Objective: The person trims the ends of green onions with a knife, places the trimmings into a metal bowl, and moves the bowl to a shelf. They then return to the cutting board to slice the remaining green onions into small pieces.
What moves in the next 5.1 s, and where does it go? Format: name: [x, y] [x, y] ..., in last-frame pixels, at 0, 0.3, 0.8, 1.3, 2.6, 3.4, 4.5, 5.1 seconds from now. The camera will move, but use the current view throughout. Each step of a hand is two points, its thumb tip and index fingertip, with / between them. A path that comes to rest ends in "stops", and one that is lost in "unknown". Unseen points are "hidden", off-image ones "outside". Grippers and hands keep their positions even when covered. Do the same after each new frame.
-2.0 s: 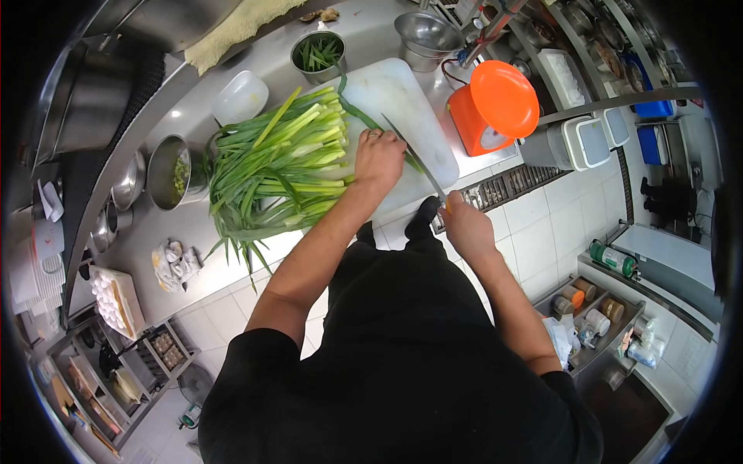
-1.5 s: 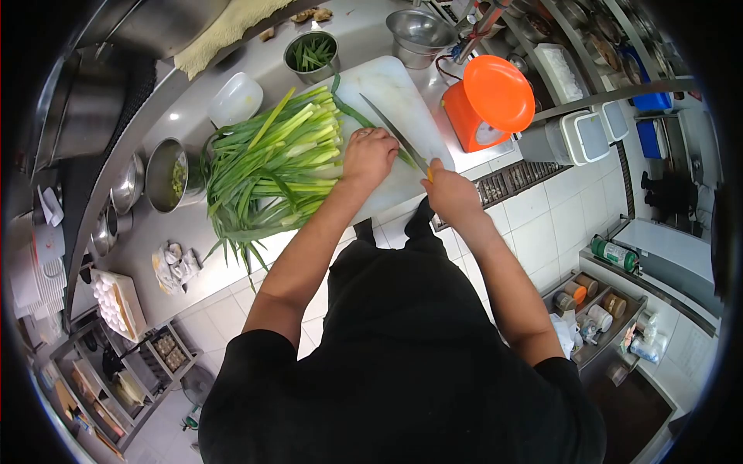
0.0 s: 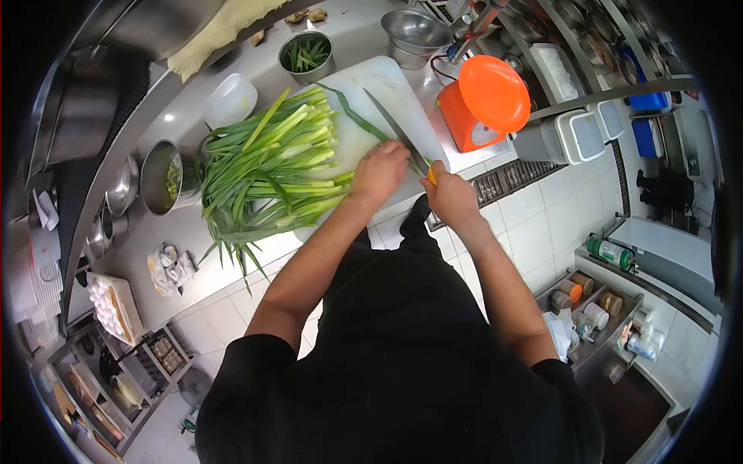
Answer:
knife with orange handle: [406, 142] [405, 156] [410, 164] [400, 150] [402, 163] [395, 156] [410, 156] [404, 155]
single dark green onion leaf: [366, 124] [356, 118] [356, 121] [356, 121] [355, 124] [361, 128] [384, 153] [390, 157]
left hand: [404, 164]/[405, 156] [384, 146]/[386, 138] [387, 148]/[384, 141] [386, 149]/[384, 143] [379, 152]/[379, 145] [380, 157]/[381, 153] [382, 160]/[378, 148] [383, 155]/[384, 150]
right hand: [422, 182]/[438, 175] [423, 196]/[438, 189] [429, 207]/[442, 201] [421, 192]/[432, 186] [421, 206]/[433, 198] [414, 198]/[426, 190] [423, 193]/[435, 184] [422, 196]/[433, 185]

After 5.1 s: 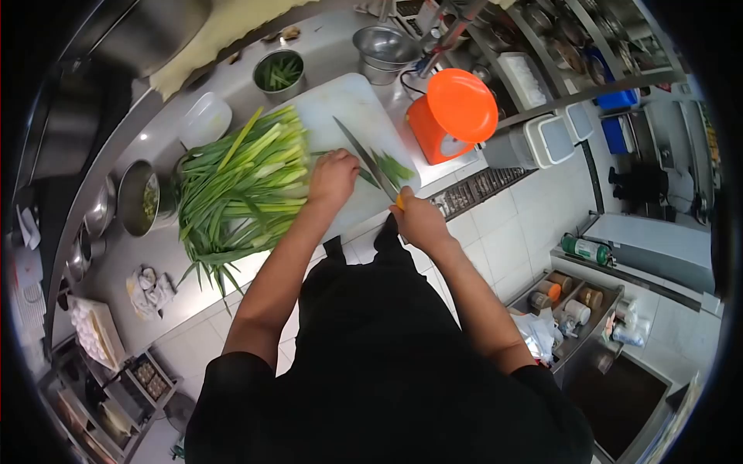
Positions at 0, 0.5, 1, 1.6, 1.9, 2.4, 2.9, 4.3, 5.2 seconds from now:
knife with orange handle: [376, 171] [376, 184] [361, 160] [356, 158] [362, 160] [367, 176] [374, 177] [368, 181] [426, 206]
single dark green onion leaf: [362, 173] [355, 167] [360, 173] [358, 172] [355, 172] [353, 172] [355, 169] [350, 159] hidden
left hand: [356, 171]/[356, 166] [356, 173]/[353, 165] [356, 176]/[356, 169] [355, 178]/[354, 170] [345, 175]/[346, 168] [346, 175]/[345, 168] [351, 171]/[347, 161] [345, 166]/[344, 160] [362, 169]/[358, 151]
right hand: [396, 209]/[406, 198] [395, 224]/[408, 215] [382, 197]/[392, 190] [375, 196]/[387, 188] [382, 198]/[394, 188] [386, 218]/[399, 207] [392, 219]/[406, 205] [385, 219]/[396, 211] [434, 247]/[447, 243]

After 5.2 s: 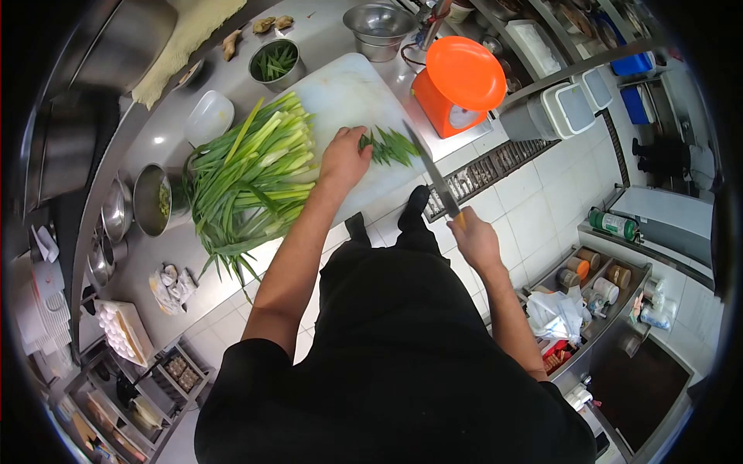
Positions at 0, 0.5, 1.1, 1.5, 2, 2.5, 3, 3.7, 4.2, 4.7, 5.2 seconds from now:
knife with orange handle: [438, 181] [409, 203] [337, 113] [360, 110] [364, 111] [379, 120] [391, 128] stops
small metal bowl of green onion pieces: [276, 64] [276, 64] [276, 64] [276, 62] [269, 52] [516, 132] [624, 141] hidden hidden hidden hidden
sliced green onion pieces: [390, 146] [374, 151] [274, 49] hidden hidden hidden hidden hidden hidden hidden hidden
left hand: [367, 148]/[361, 130] [384, 159]/[369, 139] [291, 57]/[277, 45] [262, 60]/[255, 56] [247, 64]/[249, 77] [480, 111]/[465, 129] [598, 123]/[582, 130] [608, 62]/[598, 58] [605, 70]/[593, 68] [609, 85]/[596, 82] [591, 122]/[580, 119]
right hand: [449, 224]/[463, 219] [418, 234]/[434, 230] [341, 136]/[361, 136] [371, 136]/[385, 131] [381, 141]/[386, 120] [533, 181]/[543, 155] [620, 165]/[626, 166] unknown

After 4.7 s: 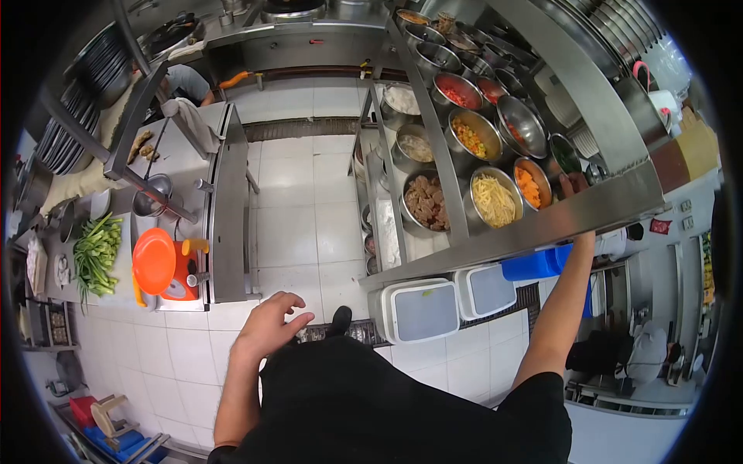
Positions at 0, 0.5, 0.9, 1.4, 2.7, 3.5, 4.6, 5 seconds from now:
wilted green onion leaf: hidden hidden hidden hidden hidden hidden [59, 288] [39, 291]
left hand: [310, 317]/[299, 307] [247, 350]/[239, 340] [246, 345]/[237, 335] [288, 330]/[279, 318] [228, 360]/[224, 347] [114, 370]/[115, 366] [53, 275]/[56, 271] [43, 283]/[47, 283]
right hand: [561, 179]/[567, 178] [564, 174]/[569, 177] [572, 181]/[579, 178] [561, 180]/[568, 175] [540, 402]/[534, 389] [77, 277]/[78, 271] [83, 230]/[84, 225] [85, 226]/[86, 222]

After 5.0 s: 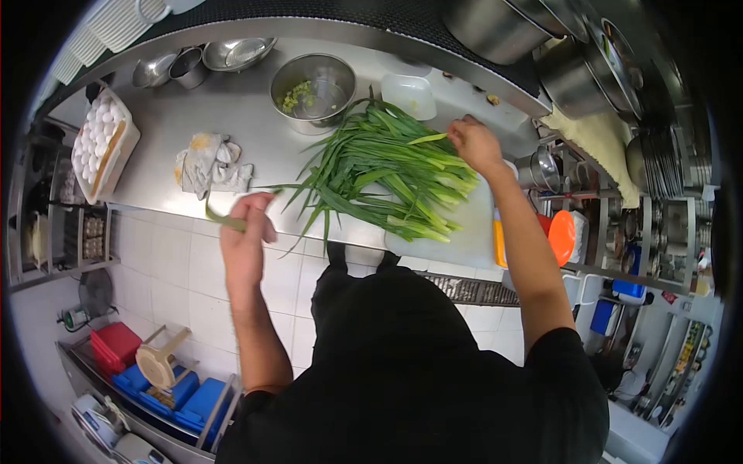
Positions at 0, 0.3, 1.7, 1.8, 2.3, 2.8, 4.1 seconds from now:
wilted green onion leaf: [223, 218] [341, 200] [488, 336] [498, 344] [567, 289] hidden hidden
yellow-green onion leaf: [428, 138] [483, 153] hidden hidden [571, 291] hidden hidden
left hand: [260, 199]/[271, 199] [392, 210]/[401, 205] [445, 307]/[435, 299] [434, 308]/[425, 302] [484, 317]/[472, 314] [499, 332]/[487, 331] [410, 230]/[399, 216]
right hand: [453, 138]/[453, 133] [478, 182]/[483, 178] [494, 340]/[491, 344] [505, 343]/[501, 347] [570, 300]/[566, 302] [551, 288]/[550, 289] [491, 202]/[493, 189]

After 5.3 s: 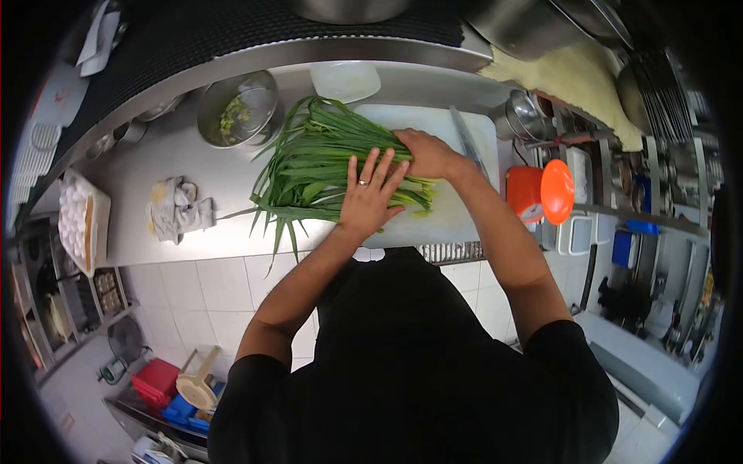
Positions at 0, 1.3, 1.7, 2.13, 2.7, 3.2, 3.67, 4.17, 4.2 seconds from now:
bunch of green onions: [339, 166] [381, 170] [377, 163] [388, 170] [371, 168] [376, 164] [376, 161] [372, 153] [374, 153]
left hand: [401, 212]/[408, 166] [438, 207]/[453, 150] [437, 209]/[461, 146] [440, 200]/[454, 137] [470, 176]/[458, 153] [461, 172]/[461, 155] [459, 170]/[456, 153] stops
right hand: [392, 167]/[395, 136] [458, 210]/[465, 203] [460, 188]/[461, 175] [447, 222]/[451, 219] [427, 202]/[429, 202] [473, 218]/[483, 208] [433, 215]/[435, 218] [423, 188]/[413, 186] [423, 189]/[413, 188]

